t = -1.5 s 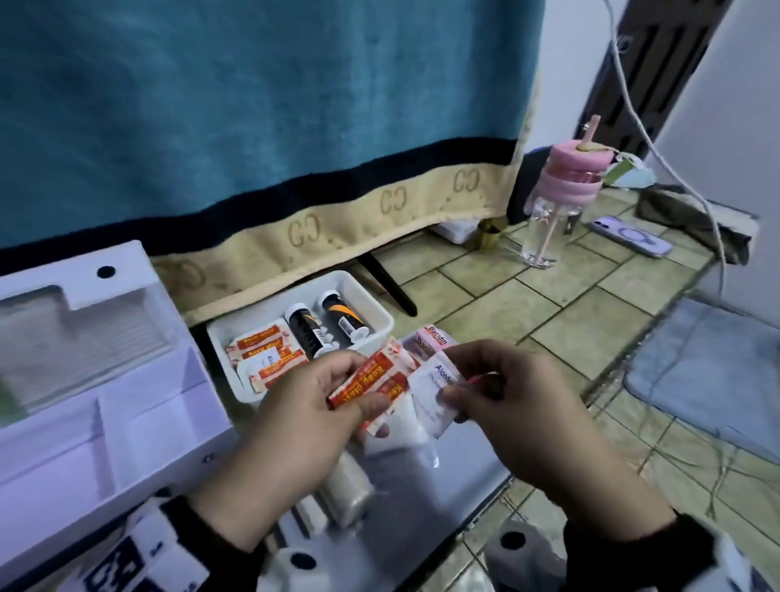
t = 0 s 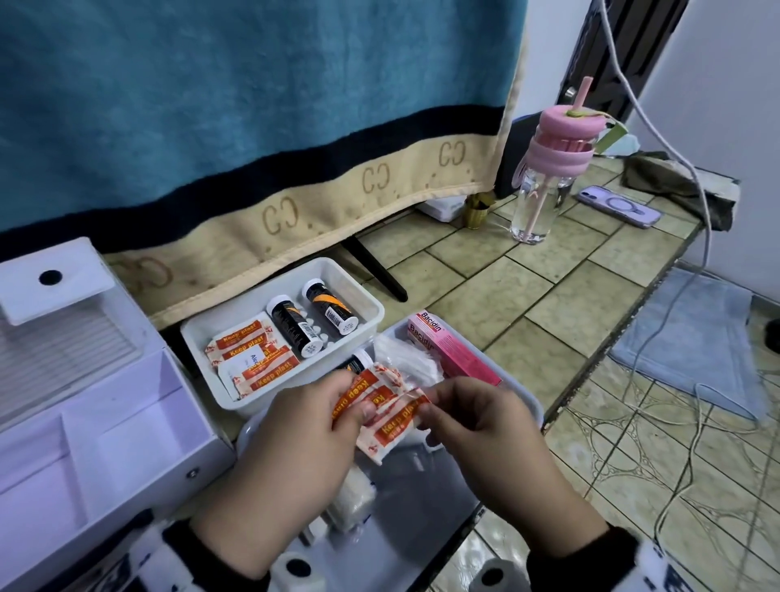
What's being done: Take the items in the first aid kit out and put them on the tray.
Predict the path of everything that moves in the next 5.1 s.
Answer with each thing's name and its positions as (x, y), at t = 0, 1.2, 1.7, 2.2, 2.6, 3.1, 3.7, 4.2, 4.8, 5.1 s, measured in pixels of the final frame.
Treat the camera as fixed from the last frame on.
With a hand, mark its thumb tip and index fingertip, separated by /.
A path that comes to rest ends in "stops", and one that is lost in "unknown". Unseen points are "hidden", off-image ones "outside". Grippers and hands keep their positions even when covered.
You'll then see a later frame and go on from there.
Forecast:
orange and white plaster strip: (396, 424) (410, 516) (413, 525) (413, 525) (413, 525) hidden hidden hidden hidden hidden
orange and white plaster strip: (372, 400) (358, 422) (410, 468) (409, 512) stops
orange and white plaster strip: (355, 392) (344, 409) (368, 418) (377, 451) (429, 473) (406, 476) stops
left hand: (377, 395)/(377, 386) (359, 411)/(362, 409) (368, 418)/(384, 435) (387, 440)/(382, 446) (343, 431)/(350, 432) (146, 489)/(141, 497) outside outside outside outside
right hand: (421, 408)/(420, 415) (431, 484)/(466, 500) (426, 440)/(439, 467) (420, 439)/(437, 453) (441, 454)/(455, 468) (238, 421)/(262, 411) outside outside outside outside

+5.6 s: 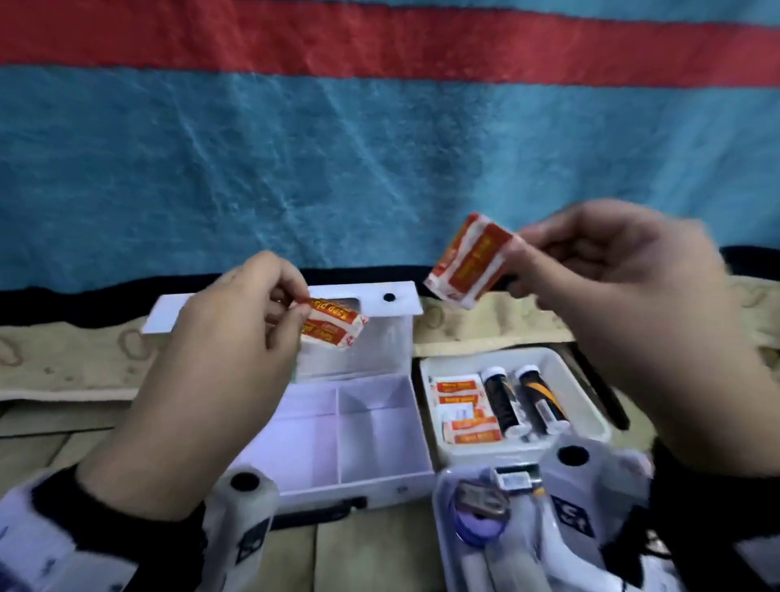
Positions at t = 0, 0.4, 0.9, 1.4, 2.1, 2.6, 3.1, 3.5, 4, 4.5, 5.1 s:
orange and white plaster strip: (472, 260) outside outside outside hidden hidden hidden hidden hidden hidden hidden
orange and white plaster strip: (330, 322) (491, 485) (504, 564) outside outside stops
green first aid guide: (256, 359) (256, 359) (256, 359) (256, 359) (256, 359) (256, 359) (253, 356) (263, 284) (520, 384) (737, 488) (760, 531)
white printed leaflet: (372, 348) (372, 348) (372, 348) (372, 348) (372, 348) (372, 348) (321, 341) (349, 260) outside (738, 505) (713, 519)
pink Bacidin box: (700, 535) (700, 535) (700, 535) (700, 535) (700, 535) (700, 535) (700, 535) (700, 535) (700, 535) (700, 535) (676, 541)
left hand: (304, 301)/(309, 299) (491, 479)/(510, 471) (508, 571)/(494, 559) outside (407, 505)/(389, 506) (253, 380)/(245, 301) (243, 343)/(245, 335) (215, 271)/(224, 267) (468, 369)/(443, 368) (661, 518)/(659, 494) (652, 542)/(683, 532)
right hand: (487, 245)/(508, 262) outside outside outside (519, 513)/(567, 571) (321, 352)/(320, 296) (333, 317)/(333, 303) (383, 240)/(380, 242) outside (772, 498)/(752, 473) (730, 511)/(726, 503)

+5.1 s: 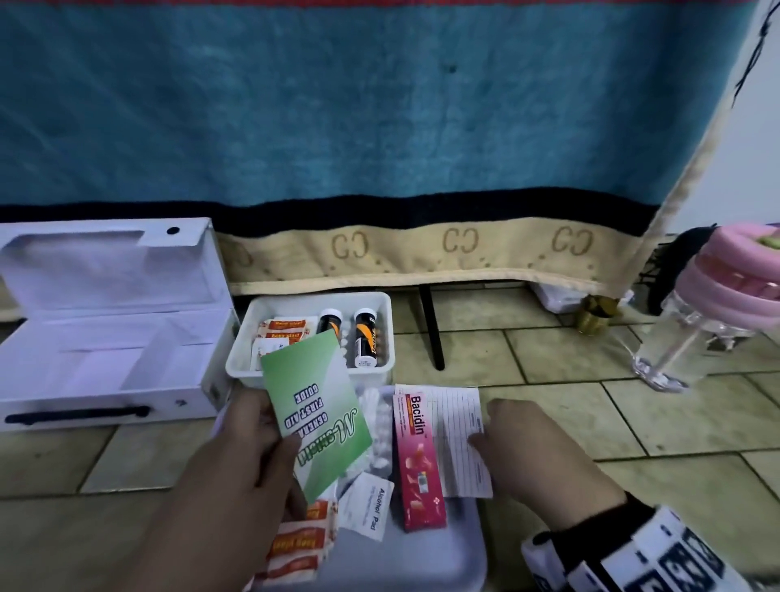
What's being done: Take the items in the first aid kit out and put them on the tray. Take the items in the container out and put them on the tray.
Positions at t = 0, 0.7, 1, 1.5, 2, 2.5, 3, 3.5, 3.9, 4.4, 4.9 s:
green first aid guide: (317, 413) (477, 422) (449, 425) (333, 456) stops
white printed leaflet: (458, 441) (466, 485) stops
pink Bacidin box: (420, 458) (401, 474) stops
black and orange tube: (364, 338) (364, 338) (364, 338) (362, 338) (352, 330) (305, 418) (294, 428) stops
black and orange tube: (329, 325) (329, 325) (329, 325) (329, 325) (329, 325) (329, 325) (318, 345) (313, 318) (297, 453) (305, 457) (305, 457)
blister pack of white pills: (342, 348) (342, 348) (342, 348) (342, 348) (342, 348) (342, 348) (342, 348) (342, 348) (342, 348) (330, 352) (317, 356)
left hand: (299, 434)/(301, 422) (320, 417)/(314, 392) (245, 391)/(237, 370) (201, 380)/(194, 395) (205, 380)/(199, 399) (206, 380)/(205, 394) (206, 378)/(209, 385) (207, 379)/(210, 386) (207, 380)/(194, 400) (206, 380)/(203, 394) (207, 379)/(205, 392)
right hand: (473, 434)/(485, 430) (506, 422)/(514, 426) (486, 413)/(498, 414) (364, 344)/(351, 334) (346, 342)/(350, 341) (333, 428)/(302, 436) (306, 337)/(289, 338) (313, 334)/(305, 341) (316, 448)/(297, 467) (294, 395)/(287, 397) (340, 352)/(329, 360)

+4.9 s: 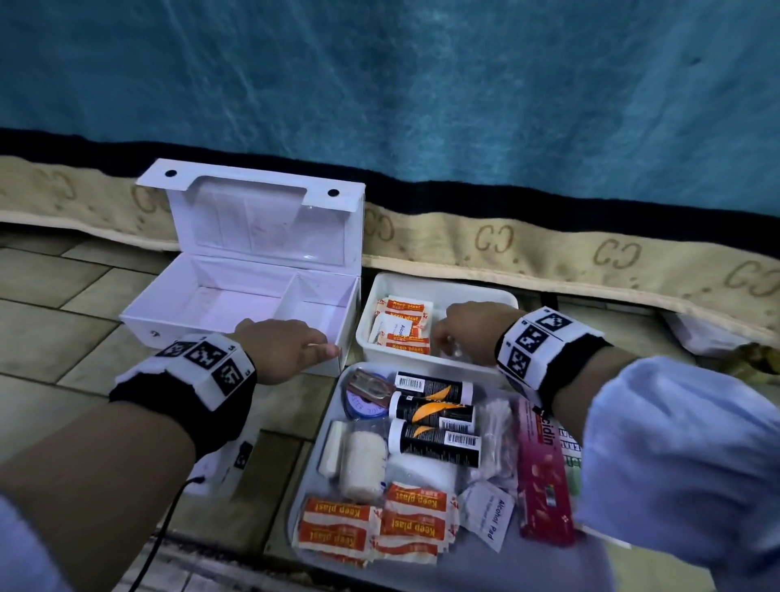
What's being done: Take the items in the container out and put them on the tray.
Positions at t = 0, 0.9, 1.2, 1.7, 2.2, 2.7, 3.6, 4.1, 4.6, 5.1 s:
blister pack of white pills: (448, 345) (528, 439) (526, 447) stops
orange and white plaster strip: (405, 344) (405, 344) (405, 344) (403, 341) (421, 320) (401, 512) (421, 511) stops
white alcohol pad packet: (394, 327) (394, 327) (394, 327) (394, 327) (394, 327) (394, 327) (388, 333) (512, 410) (494, 521) (489, 523)
right hand: (463, 345)/(448, 350) (511, 401)/(523, 376) (463, 326)/(459, 316) (418, 336)/(415, 332) (425, 317)/(436, 320) (495, 577)/(478, 558) (411, 330)/(408, 327) (531, 404)/(538, 404) (507, 519)/(494, 500) (468, 321)/(471, 320)

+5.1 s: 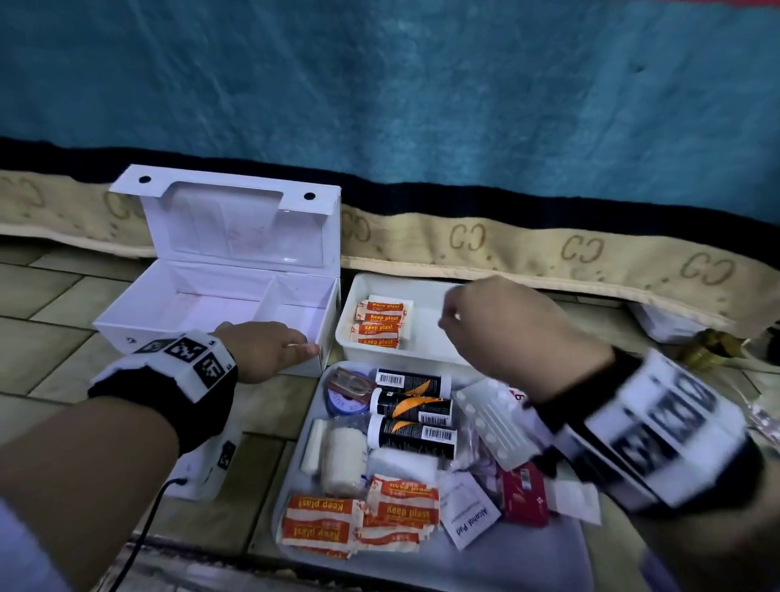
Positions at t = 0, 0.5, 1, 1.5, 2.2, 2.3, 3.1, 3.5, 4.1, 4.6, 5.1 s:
orange and white plaster strip: (377, 333) (370, 332) (377, 317) (414, 308) (417, 307) (425, 296) (402, 513) (411, 530) stops
orange and white plaster strip: hidden hidden hidden hidden (412, 344) (412, 344) (412, 344) (412, 344) (401, 289) (399, 493) (413, 486)
left hand: (318, 343)/(307, 356) (319, 342)/(297, 362) (318, 340)/(291, 362) (317, 343)/(297, 363) (317, 341)/(298, 362) (317, 343)/(299, 364) (321, 342)/(297, 365) (316, 342)/(294, 367) stops
right hand: (442, 315)/(446, 314) (398, 332)/(397, 322) (408, 299)/(415, 308) (423, 305)/(427, 309) (424, 317)/(432, 308) (431, 302)/(436, 294) (420, 450)/(410, 463) (427, 321)/(425, 318) (408, 307)/(413, 305) (399, 431)/(425, 455) (409, 317)/(419, 308)

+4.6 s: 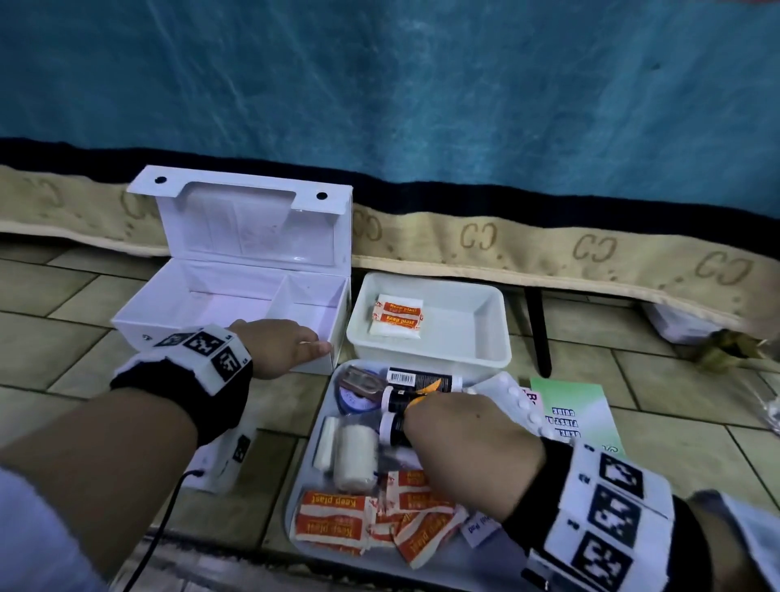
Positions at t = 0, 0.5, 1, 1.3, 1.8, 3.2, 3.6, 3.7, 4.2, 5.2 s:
orange and white plaster strip: (399, 315) (399, 315) (400, 332) (392, 329) (398, 328) (438, 277) hidden hidden hidden (439, 528)
orange and white plaster strip: hidden hidden hidden hidden (405, 330) (405, 330) (405, 330) (405, 330) (405, 330) (411, 301)
left hand: (328, 337)/(299, 362) (328, 337)/(302, 360) (330, 339)/(312, 358) stops
right hand: (412, 429)/(438, 452) (421, 315)/(430, 307) (410, 308)/(425, 323) (405, 336)/(424, 326) (410, 312)/(424, 316) (456, 271)/(450, 272) unknown

